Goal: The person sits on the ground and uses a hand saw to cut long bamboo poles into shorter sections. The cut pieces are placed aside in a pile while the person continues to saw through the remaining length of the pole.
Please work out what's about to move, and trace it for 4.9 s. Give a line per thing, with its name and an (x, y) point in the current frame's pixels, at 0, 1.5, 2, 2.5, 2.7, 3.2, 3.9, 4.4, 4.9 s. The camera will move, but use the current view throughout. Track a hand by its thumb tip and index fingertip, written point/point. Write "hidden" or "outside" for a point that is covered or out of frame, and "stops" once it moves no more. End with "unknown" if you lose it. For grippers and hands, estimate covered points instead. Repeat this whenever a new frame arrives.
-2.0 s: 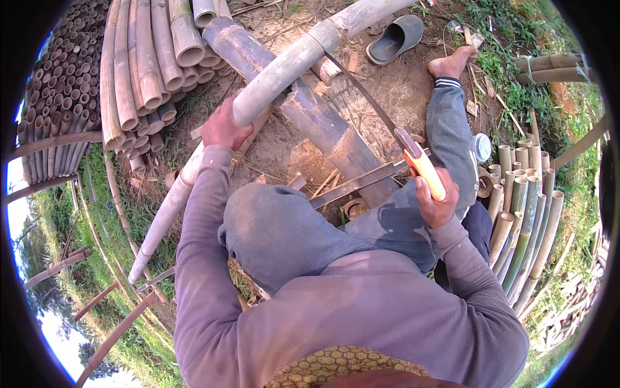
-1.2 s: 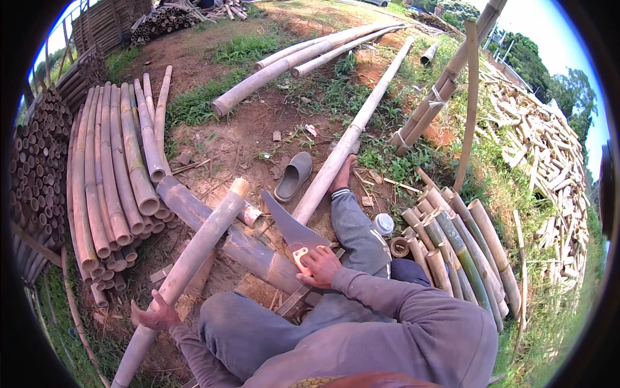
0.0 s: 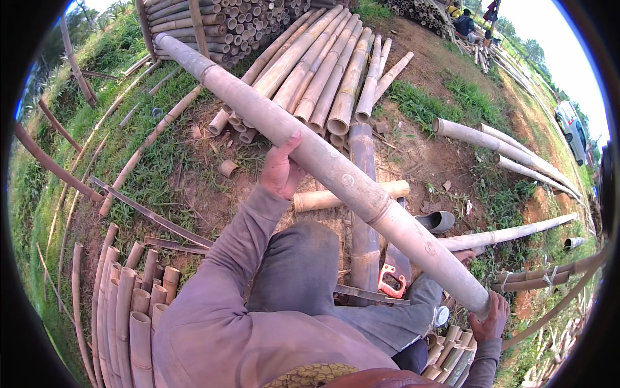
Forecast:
hand saw with orange handle: (395, 262) hidden (399, 248) (399, 247) (402, 253) (401, 249) (389, 220) stops
shorter bamboo pole section: (325, 165) (359, 86) (369, 78) (357, 84) (366, 83) stops
long pale bamboo pole: (504, 235) (504, 235) (504, 235) (504, 235) (504, 235) (483, 232) (500, 194) (447, 160) (337, 187)
left hand: (296, 133)/(304, 132) (287, 184)/(282, 177) (354, 122)/(335, 103) (381, 123)/(371, 106) (423, 223)/(421, 206) (419, 243)/(426, 224) (414, 172)/(426, 156) (329, 131)/(351, 108) (151, 173)/(142, 158)
right hand: (471, 318)/(491, 293) (382, 196)/(393, 186) (403, 285)/(410, 281) (402, 283)/(408, 281) (400, 283)/(407, 282) (394, 276)/(406, 274) (387, 280)/(394, 279) (395, 283)/(402, 281) (411, 210)/(419, 213)

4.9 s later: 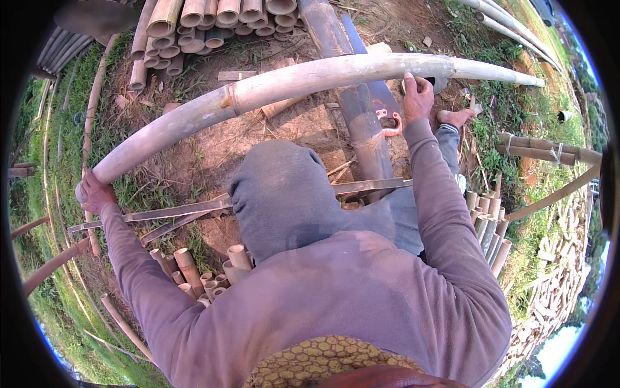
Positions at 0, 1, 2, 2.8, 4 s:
long pale bamboo pole: (315, 77) (221, 90) (202, 116) stops
long thin bamboo measuring strip: (221, 204) (221, 204) (172, 191) (196, 149) (189, 135)
left hand: (102, 182)/(85, 179) (127, 132)/(138, 125) (144, 186)/(150, 179) (134, 161)/(138, 145) (134, 153)/(132, 148)
right hand: (404, 76)/(412, 78) (421, 110)/(432, 100) (344, 174)/(337, 159) (340, 120)/(339, 101) (338, 99)/(334, 81)

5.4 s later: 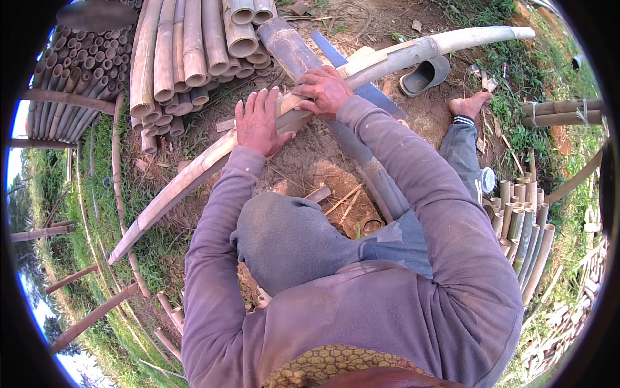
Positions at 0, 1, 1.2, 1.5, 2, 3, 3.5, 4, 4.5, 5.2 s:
hand saw with orange handle: (373, 95) (384, 110) (436, 147) (466, 158) (448, 154) (449, 152) (446, 152) (491, 174) (448, 105) (426, 100)
long pale bamboo pole: (302, 107) (339, 82) (339, 86) (337, 88) (326, 94) (325, 94) (326, 95) (320, 94) (315, 97) (320, 89)
long thin bamboo measuring strip: (281, 107) (281, 99) (283, 100) (286, 98) (285, 98) (285, 98) (286, 99) (296, 123) (234, 208) (234, 208)
left hand: (286, 132)/(274, 89) (277, 129)/(269, 97) (278, 128)/(271, 97) (279, 128)/(273, 96) (283, 125)/(276, 96) (284, 125)/(278, 97) (284, 125)/(279, 97) (288, 139)/(287, 125) (371, 64)/(358, 49) (376, 55)/(359, 61)
right hand: (297, 108)/(294, 91) (406, 148)/(409, 142) (457, 189)/(465, 179) (482, 212)/(490, 194) (465, 202)/(469, 185) (467, 199)/(471, 183) (465, 200)/(470, 183) (495, 233)/(504, 214) (467, 158)/(479, 137) (451, 150)/(460, 130)

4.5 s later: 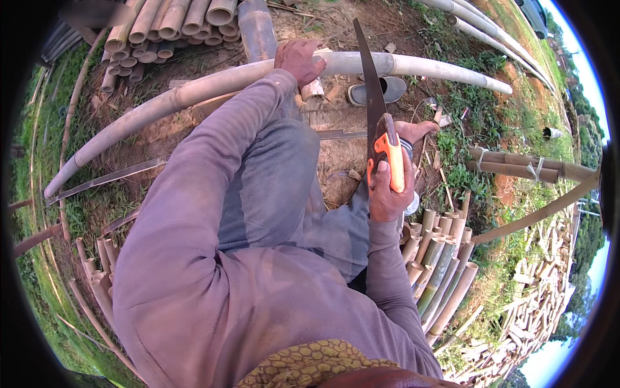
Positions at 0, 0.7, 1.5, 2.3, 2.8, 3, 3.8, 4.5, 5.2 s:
hand saw with orange handle: (377, 112) (359, 104) (358, 105) (356, 94) (345, 95) (320, 96) (328, 129) (324, 104) (323, 111)
long pale bamboo pole: (254, 75) (259, 73) (260, 72) (246, 75) (248, 77) (233, 81) (240, 80) (241, 77) (246, 76)
left hand: (322, 62)/(315, 47) (331, 57)/(315, 59) (333, 58)/(315, 59) (323, 61)/(311, 39) (218, 100)/(216, 75) (199, 107)/(197, 83) (231, 96)/(226, 75) (274, 72)/(268, 51) (301, 60)/(289, 56)
right hand: (382, 164)/(401, 150) (370, 156)/(385, 140) (372, 156)/(383, 140) (369, 136)/(379, 122) (356, 137)/(366, 122) (329, 142)/(342, 125) (344, 182)/(356, 163) (338, 154)/(353, 136) (339, 164)/(357, 145)

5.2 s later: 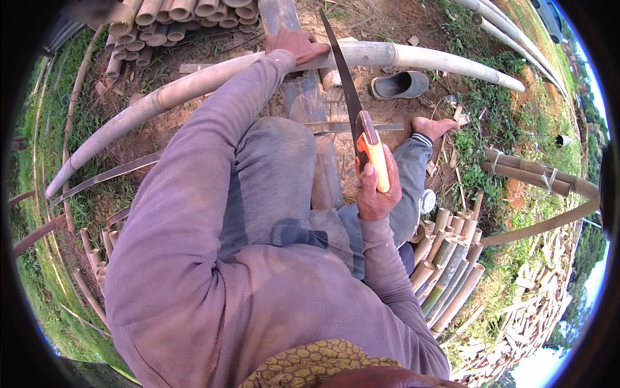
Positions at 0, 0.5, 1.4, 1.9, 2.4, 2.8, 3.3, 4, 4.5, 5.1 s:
hand saw with orange handle: (355, 107) (358, 117) (349, 74) (360, 118) (349, 78) (349, 57) (352, 85) (344, 56) stops
left hand: (327, 48)/(313, 43) (327, 50)/(312, 44) (291, 59)/(286, 25) (258, 79)/(249, 58) (257, 77)/(251, 54) (260, 80)/(257, 56) stops
right hand: (368, 164)/(387, 145) (375, 173)/(385, 154) (363, 122)/(376, 110) (373, 175)/(377, 173) (364, 119)/(368, 120) (367, 92)/(369, 93) (370, 133)/(371, 135) (359, 85)/(363, 86) (363, 89)/(365, 92) (363, 90)/(366, 92)

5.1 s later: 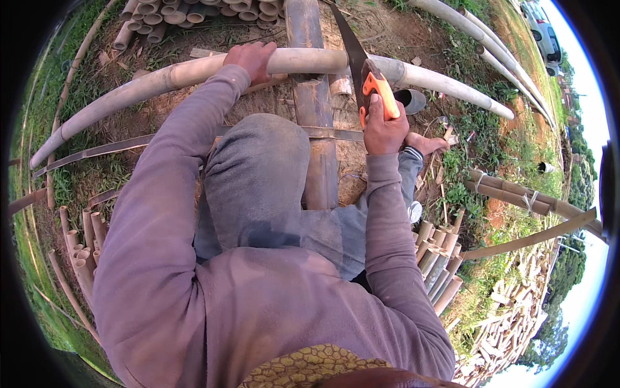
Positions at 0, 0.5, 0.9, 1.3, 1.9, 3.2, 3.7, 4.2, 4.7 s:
hand saw with orange handle: (359, 66) (360, 84) (353, 50) (368, 108) (366, 124) (363, 140) (363, 144) (361, 117) (355, 77)
right hand: (372, 97)/(374, 99) (370, 124)/(372, 125) (363, 77)/(372, 72) (384, 156)/(393, 144) (379, 184)/(382, 177) (375, 201)/(376, 197) (371, 203)/(375, 198) (373, 168)/(377, 164) (369, 111)/(372, 111)

